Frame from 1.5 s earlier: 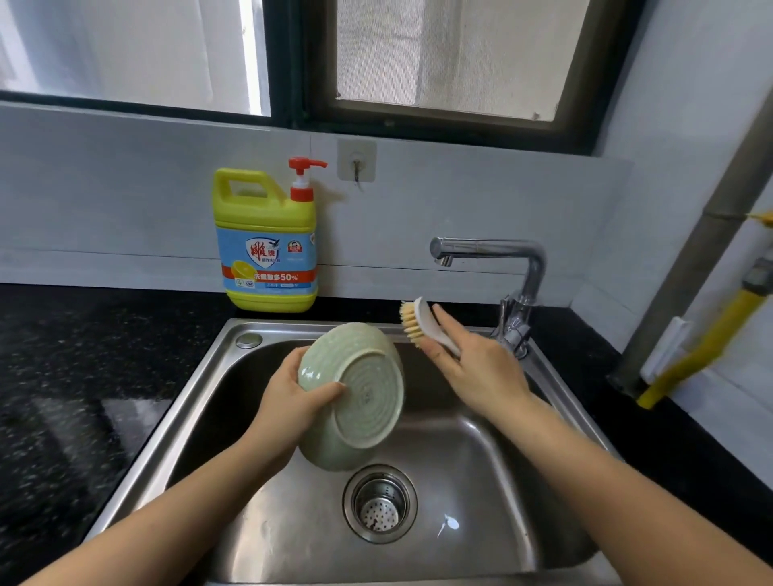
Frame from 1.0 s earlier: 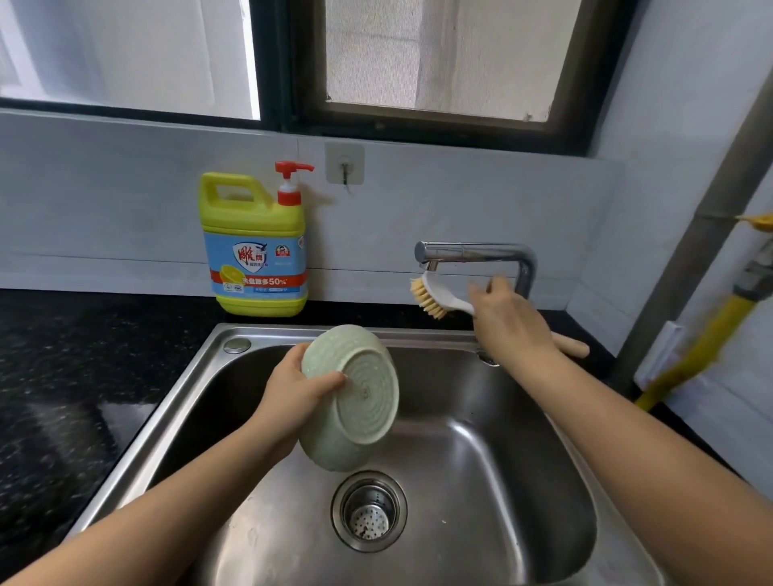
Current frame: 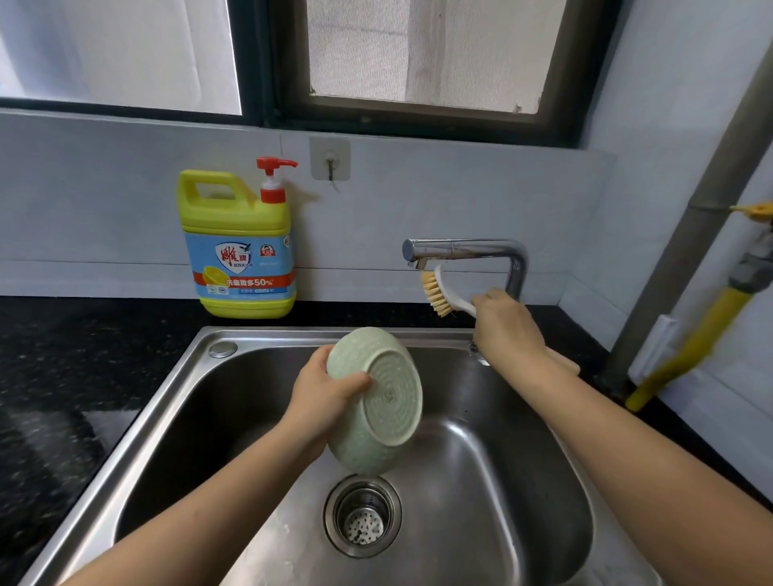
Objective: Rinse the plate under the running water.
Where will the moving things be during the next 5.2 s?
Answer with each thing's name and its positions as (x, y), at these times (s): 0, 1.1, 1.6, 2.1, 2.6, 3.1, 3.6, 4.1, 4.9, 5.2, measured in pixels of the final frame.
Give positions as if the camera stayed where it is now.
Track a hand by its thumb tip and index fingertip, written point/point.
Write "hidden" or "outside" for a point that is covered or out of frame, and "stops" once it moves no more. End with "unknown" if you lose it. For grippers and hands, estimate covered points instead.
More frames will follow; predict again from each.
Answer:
pale green floral plate: (376, 399) (374, 434) (368, 440) (370, 433) (365, 413) (371, 398) (384, 434) (375, 422) (372, 397) (372, 393)
dish brush with wooden handle: (471, 309) (413, 386) (407, 396) (413, 380) (410, 370) (461, 426) (440, 377) (413, 371) (421, 356) (446, 366)
left hand: (369, 377)/(355, 348) (383, 402)/(379, 377) (375, 410)/(370, 386) (375, 416)/(371, 385) (368, 405)/(359, 377) (347, 391)/(342, 359) (383, 420)/(375, 389) (383, 392)/(371, 373) (370, 383)/(354, 356) (355, 373)/(340, 352)
right hand: (482, 319)/(475, 307) (407, 415)/(384, 369) (396, 423)/(370, 375) (402, 390)/(381, 345) (410, 374)/(392, 332) (415, 400)/(421, 377) (408, 420)/(400, 344) (405, 381)/(374, 330) (424, 362)/(403, 322) (449, 371)/(428, 329)

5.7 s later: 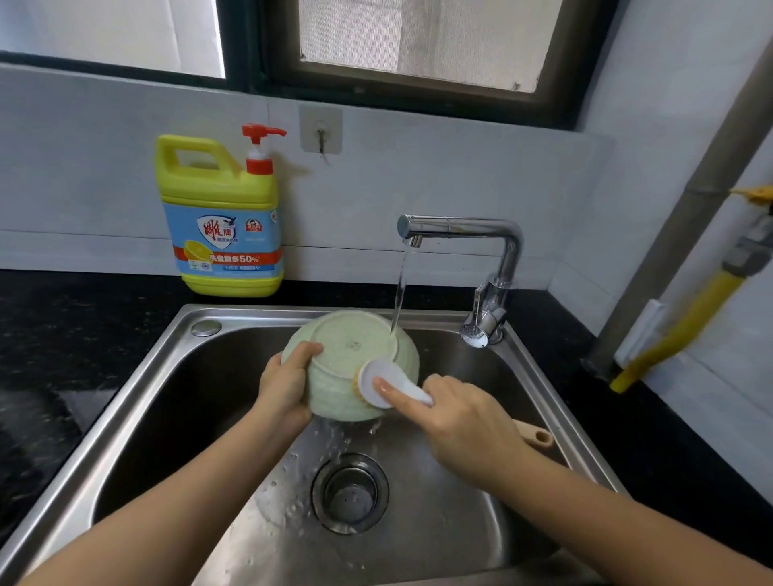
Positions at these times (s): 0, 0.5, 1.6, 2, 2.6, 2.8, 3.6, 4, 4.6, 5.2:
pale green floral plate: (350, 364) (351, 367) (364, 385) (366, 373) (358, 371) (363, 375) (371, 371) (380, 373) (370, 370) (363, 375)
dish brush with wooden handle: (424, 398) (464, 386) (399, 358) (434, 363) (414, 405) (439, 382) (463, 397) (466, 413) (446, 394) (423, 366)
left hand: (322, 347)/(312, 348) (328, 353)/(312, 351) (361, 354)/(342, 335) (353, 349)/(336, 331) (349, 350)/(331, 329) (359, 354)/(342, 328) (377, 378)/(371, 344) (382, 416)/(393, 399) (363, 391)/(329, 321) (323, 375)/(326, 362)
right hand: (433, 408)/(385, 374) (466, 413)/(426, 363) (394, 360)/(394, 318) (438, 369)/(425, 320) (414, 421)/(399, 384) (435, 378)/(430, 340) (437, 370)/(431, 374) (430, 356)/(420, 379) (418, 378)/(417, 360) (414, 359)/(410, 326)

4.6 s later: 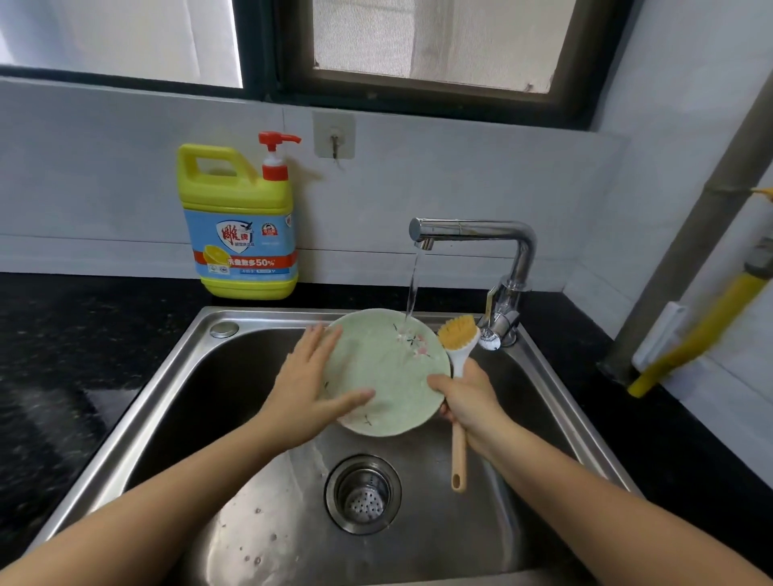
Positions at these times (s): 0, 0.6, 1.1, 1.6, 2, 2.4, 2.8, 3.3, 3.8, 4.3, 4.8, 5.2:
pale green floral plate: (383, 372) (376, 376) (392, 399) (395, 400) (389, 387) (381, 385) (380, 388) (384, 388) (405, 406) (406, 404) (413, 389) (390, 369)
dish brush with wooden handle: (459, 396) (435, 368) (403, 391) (455, 364) (423, 425) (433, 423) (470, 383) (438, 440) (430, 373) (433, 370) (405, 387) (391, 411)
left hand: (376, 392)/(342, 324) (336, 377)/(340, 363) (333, 359)/(359, 370) (349, 399)/(359, 367) (336, 365)/(351, 362) (335, 367)/(344, 357) (344, 389)/(352, 348) (343, 370)/(347, 350) (347, 362)/(376, 383) (356, 363)/(385, 381) (343, 359)/(383, 374) (340, 361)/(381, 376)
right hand: (431, 380)/(429, 363) (426, 361)/(423, 328) (365, 389)/(359, 359) (421, 364)/(406, 324) (384, 416)/(384, 386) (396, 419)/(386, 396) (464, 402)/(441, 356) (416, 428)/(401, 398) (402, 368)/(386, 338) (421, 361)/(405, 326) (386, 383)/(364, 347) (367, 423)/(344, 374)

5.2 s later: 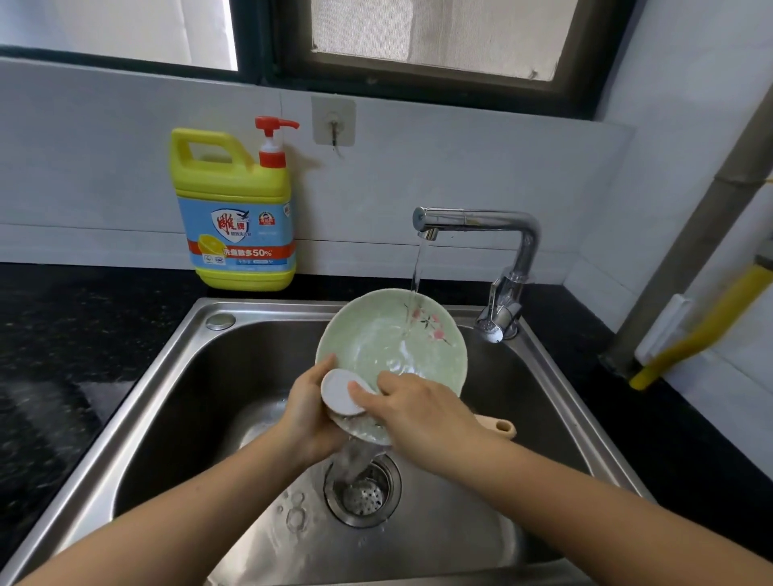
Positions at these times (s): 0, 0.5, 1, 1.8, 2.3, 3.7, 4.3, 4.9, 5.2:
pale green floral plate: (391, 362) (385, 376) (383, 376) (401, 401) (390, 388) (365, 381) (332, 363) (379, 366) (399, 386)
dish brush with wooden handle: (393, 405) (469, 397) (423, 421) (401, 373) (460, 375) (438, 375) (444, 348) (483, 383) (483, 406)
left hand: (341, 353)/(382, 369) (346, 364)/(351, 348) (339, 357)/(345, 344) (360, 407)/(374, 388) (351, 379)/(359, 369) (330, 361)/(353, 318) (320, 354)/(336, 303) (338, 376)/(339, 371) (355, 375)/(363, 355)
right hand: (369, 417)/(345, 368) (459, 394)/(423, 372) (392, 419)/(374, 397) (375, 370)/(355, 354) (451, 364)/(441, 349) (424, 372)/(423, 332) (437, 352)/(413, 306) (434, 372)/(454, 365) (468, 416)/(469, 418)

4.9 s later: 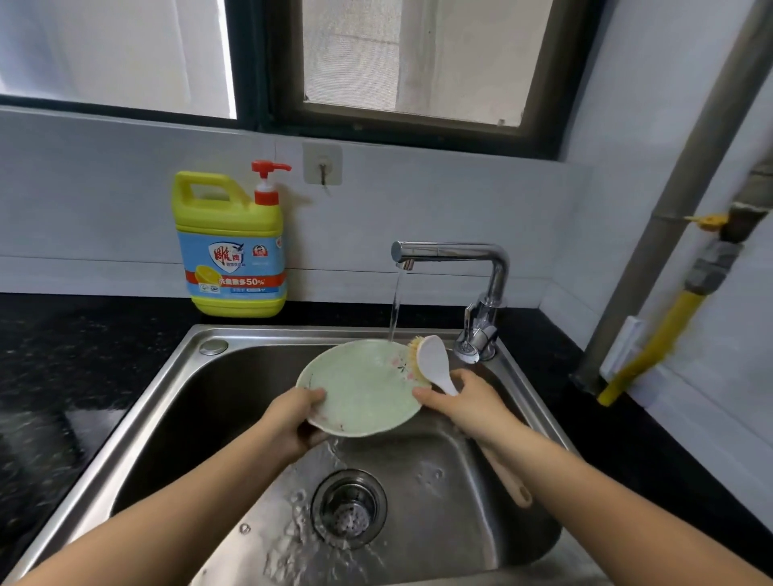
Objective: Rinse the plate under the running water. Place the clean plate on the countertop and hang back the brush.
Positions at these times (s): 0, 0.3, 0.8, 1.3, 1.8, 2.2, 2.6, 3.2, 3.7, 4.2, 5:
pale green floral plate: (362, 387) (382, 406) (341, 388) (321, 382) (322, 388) (339, 396) (337, 381) (336, 336) (338, 351) (299, 356) (171, 333)
dish brush with wooden handle: (459, 401) (460, 423) (459, 354) (465, 315) (442, 356) (424, 395) (430, 378) (425, 364) (429, 355) (376, 388) (268, 358)
left hand: (325, 398)/(325, 393) (340, 396)/(348, 377) (313, 356)/(332, 329) (284, 351)/(304, 321) (292, 352)/(316, 324) (332, 346)/(360, 332) (317, 321)/(327, 308) (349, 406)/(353, 401) (290, 370)/(292, 362) (241, 340)/(250, 331) (130, 312)/(126, 304)
right hand: (413, 391)/(432, 384) (446, 433)/(447, 434) (459, 351)/(450, 343) (474, 327)/(462, 317) (426, 367)/(415, 357) (381, 390)/(390, 388) (393, 364)/(395, 365) (394, 336)/(397, 338) (396, 335)/(402, 341) (347, 370)/(349, 362) (236, 339)/(238, 352)

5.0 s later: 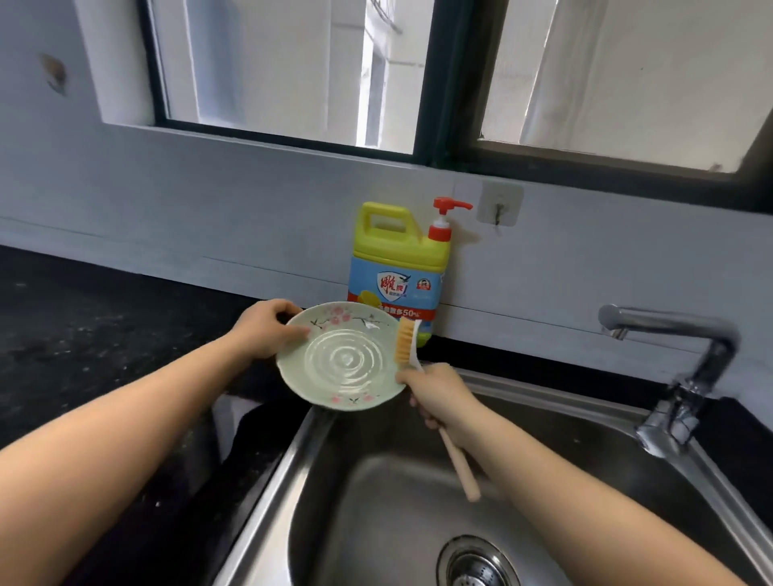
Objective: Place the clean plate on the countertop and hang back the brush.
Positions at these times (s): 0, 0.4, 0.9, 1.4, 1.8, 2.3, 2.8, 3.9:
pale green floral plate: (344, 355) (282, 355) (257, 377) stops
dish brush with wooden handle: (430, 401) (358, 403) (340, 414) (401, 411) (435, 432) (447, 358) (477, 353) (488, 289)
left hand: (310, 327)/(307, 319) (253, 328)/(252, 316) (230, 356)/(226, 345) (336, 348)/(344, 328) (410, 452)/(430, 415) (440, 427)/(431, 398) (483, 406)/(474, 385) (485, 329)/(475, 313)
right hand: (400, 374)/(402, 388) (328, 379)/(329, 395) (305, 398)/(316, 411) (372, 424)/(379, 430) (434, 444)/(425, 438) (476, 369)/(487, 371) (484, 293)/(498, 283) (493, 238)/(504, 232)

